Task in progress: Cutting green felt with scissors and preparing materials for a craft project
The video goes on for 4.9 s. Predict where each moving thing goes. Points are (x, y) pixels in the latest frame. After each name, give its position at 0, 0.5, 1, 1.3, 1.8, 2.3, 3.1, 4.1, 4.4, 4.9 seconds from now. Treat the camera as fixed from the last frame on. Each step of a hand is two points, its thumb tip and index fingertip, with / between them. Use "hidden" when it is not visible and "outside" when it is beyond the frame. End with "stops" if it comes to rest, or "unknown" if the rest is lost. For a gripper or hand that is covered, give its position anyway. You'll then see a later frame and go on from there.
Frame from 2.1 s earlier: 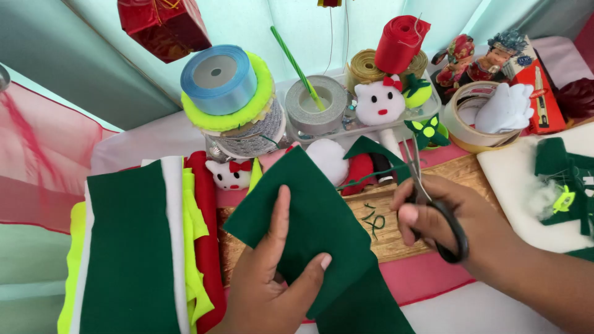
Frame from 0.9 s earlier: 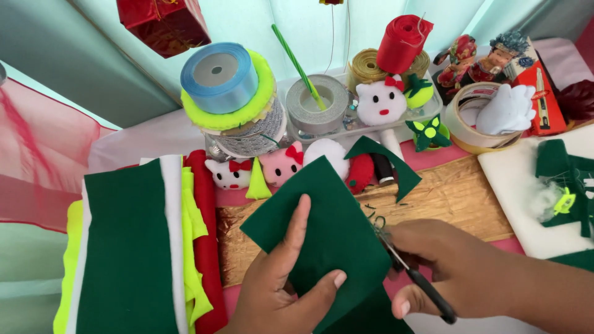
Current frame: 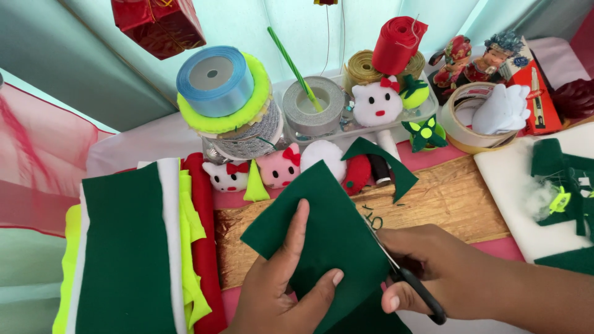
long dark green felt strip with rounded end: (329, 252) (329, 253) (329, 252) (328, 252) (326, 251) (349, 257) (316, 249) (348, 256) (343, 251) (348, 255)
black-handled scissors: (397, 269) (397, 270) (396, 267) (394, 263) (401, 265) (404, 260) (408, 229) (402, 252) stops
left hand: (336, 273)/(302, 197) (336, 274)/(305, 199) (337, 272)/(303, 197) (335, 272)/(301, 198) (336, 275)/(302, 199) (352, 289)/(331, 211) (317, 254)/(278, 185) (346, 285)/(332, 211) (343, 280)/(326, 207) (348, 285)/(330, 210)
right hand: (384, 297)/(382, 283) (374, 297)/(379, 279) (373, 293)/(382, 275) (372, 287)/(372, 267) (383, 295)/(386, 276) (382, 286)/(380, 268) (392, 258)/(387, 235) (395, 278)/(389, 263) (384, 287)/(389, 264) (380, 281)/(401, 262)

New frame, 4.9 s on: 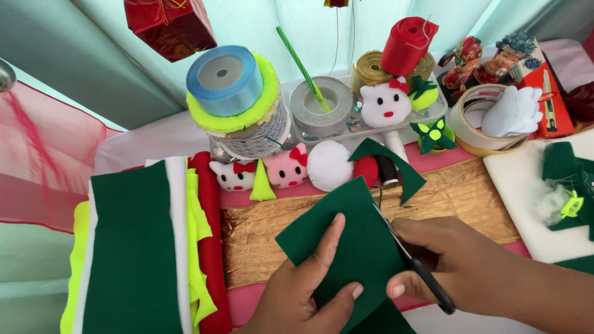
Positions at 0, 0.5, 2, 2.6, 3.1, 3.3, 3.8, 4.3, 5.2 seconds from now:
left hand: (357, 287)/(339, 211) (356, 285)/(333, 208) (356, 287)/(330, 206) (357, 286)/(328, 204) (363, 296)/(340, 211) (363, 295)/(340, 211) (361, 293)/(341, 210) (363, 293)/(341, 210) (369, 300)/(352, 218)
right hand: (389, 284)/(409, 264) (383, 278)/(371, 251) (381, 279)/(388, 262) (390, 277)/(379, 259) (386, 277)/(388, 261) (384, 276)/(383, 258) (386, 274)/(375, 253) (381, 274)/(389, 257) (385, 271)/(384, 253)

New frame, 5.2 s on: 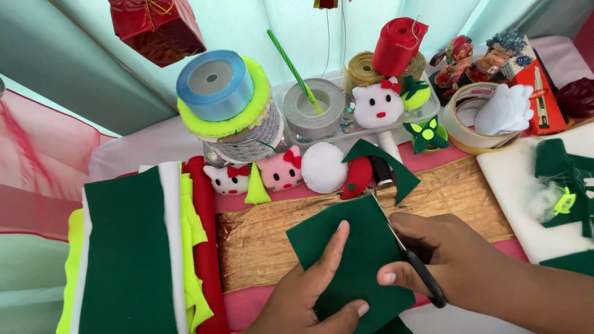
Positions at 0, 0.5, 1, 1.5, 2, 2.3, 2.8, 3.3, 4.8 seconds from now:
long dark green felt strip with rounded end: (358, 266) (358, 267) (358, 268) (345, 259) (347, 259) (358, 269) (303, 254) (302, 256) (371, 272)
black-handled scissors: (407, 252) (405, 249) (403, 250) (407, 244) (404, 260) (415, 241) (435, 209) (436, 212) (453, 204)
left hand: (363, 302)/(345, 220) (362, 303)/(344, 219) (362, 302)/(345, 219) (351, 292)/(327, 208) (354, 293)/(330, 208) (354, 298)/(354, 229) (254, 213)/(262, 182) (247, 201)/(252, 177) (355, 283)/(371, 268)
right hand: (379, 273)/(378, 254) (378, 269)/(401, 258) (374, 268)/(397, 258) (384, 267)/(393, 251) (379, 281)/(396, 264) (385, 264)/(375, 225) (435, 226)/(430, 184) (508, 238)/(482, 251) (386, 243)/(368, 226)

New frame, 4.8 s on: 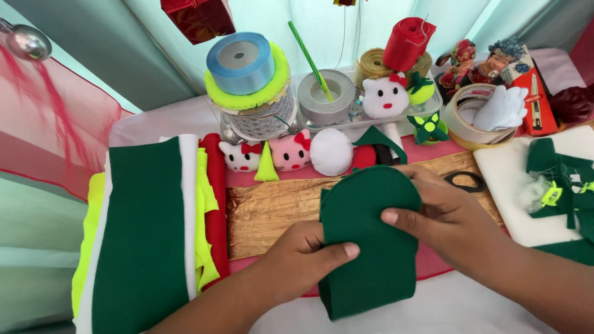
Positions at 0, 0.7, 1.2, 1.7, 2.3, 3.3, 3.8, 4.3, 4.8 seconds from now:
long dark green felt strip with rounded end: (371, 241) (390, 212) (391, 228) (413, 229) (415, 225) (400, 199) (394, 229) (387, 237) (374, 226)
left hand: (356, 249)/(371, 240) (374, 257)/(360, 180) (349, 226)/(371, 234) (355, 251)/(367, 230) (350, 245)/(357, 257) (357, 236)/(367, 227) (368, 255)/(379, 248) (362, 241)/(375, 238) (355, 229)/(336, 257)
right hand: (387, 215)/(372, 201) (413, 181)/(408, 147) (418, 188)/(404, 172) (420, 177)/(406, 175) (431, 182)/(419, 160) (439, 160)/(424, 162) (424, 182)/(392, 184) (429, 186)/(390, 184) (428, 183)/(384, 190)

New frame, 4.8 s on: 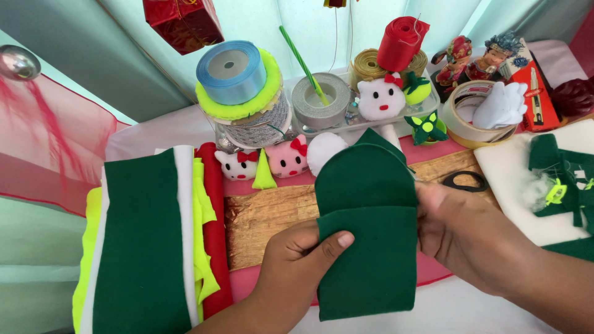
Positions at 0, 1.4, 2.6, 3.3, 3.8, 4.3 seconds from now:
long dark green felt strip with rounded end: (368, 232) (362, 239) (361, 240) (363, 249) (367, 265) (377, 275)
left hand: (348, 236)/(330, 265) (341, 241)/(333, 203) (333, 227)/(323, 227) (335, 231)/(341, 207) (313, 247)/(333, 259) (350, 259)/(364, 246)
right hand: (420, 186)/(376, 195) (394, 233)/(390, 231) (391, 213)/(387, 231) (387, 216)/(368, 214) (411, 223)/(389, 244) (406, 230)/(401, 251)

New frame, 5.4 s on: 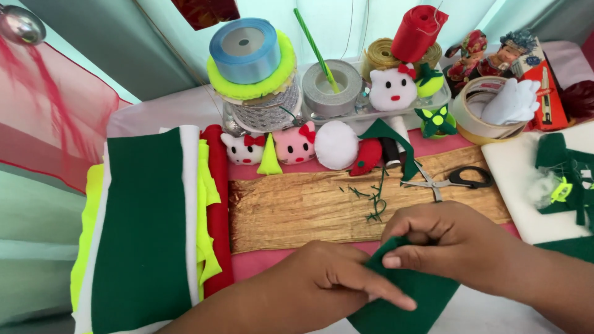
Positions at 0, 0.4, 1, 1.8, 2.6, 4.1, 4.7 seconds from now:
long dark green felt strip with rounded end: (407, 292) (373, 214) (368, 171) (364, 161) (395, 185) (384, 198) (382, 200)
left hand: (372, 292)/(407, 298) (319, 217)/(340, 186) (315, 193)/(319, 157) (319, 210)/(314, 151) (337, 229)/(342, 176) (328, 197)/(328, 190) (325, 196)/(330, 192)
right hand: (387, 262)/(385, 260) (412, 217)/(410, 214) (431, 154)/(435, 124) (428, 170)/(416, 156) (470, 130)/(470, 157) (464, 143)/(447, 148) (459, 137)/(451, 164)

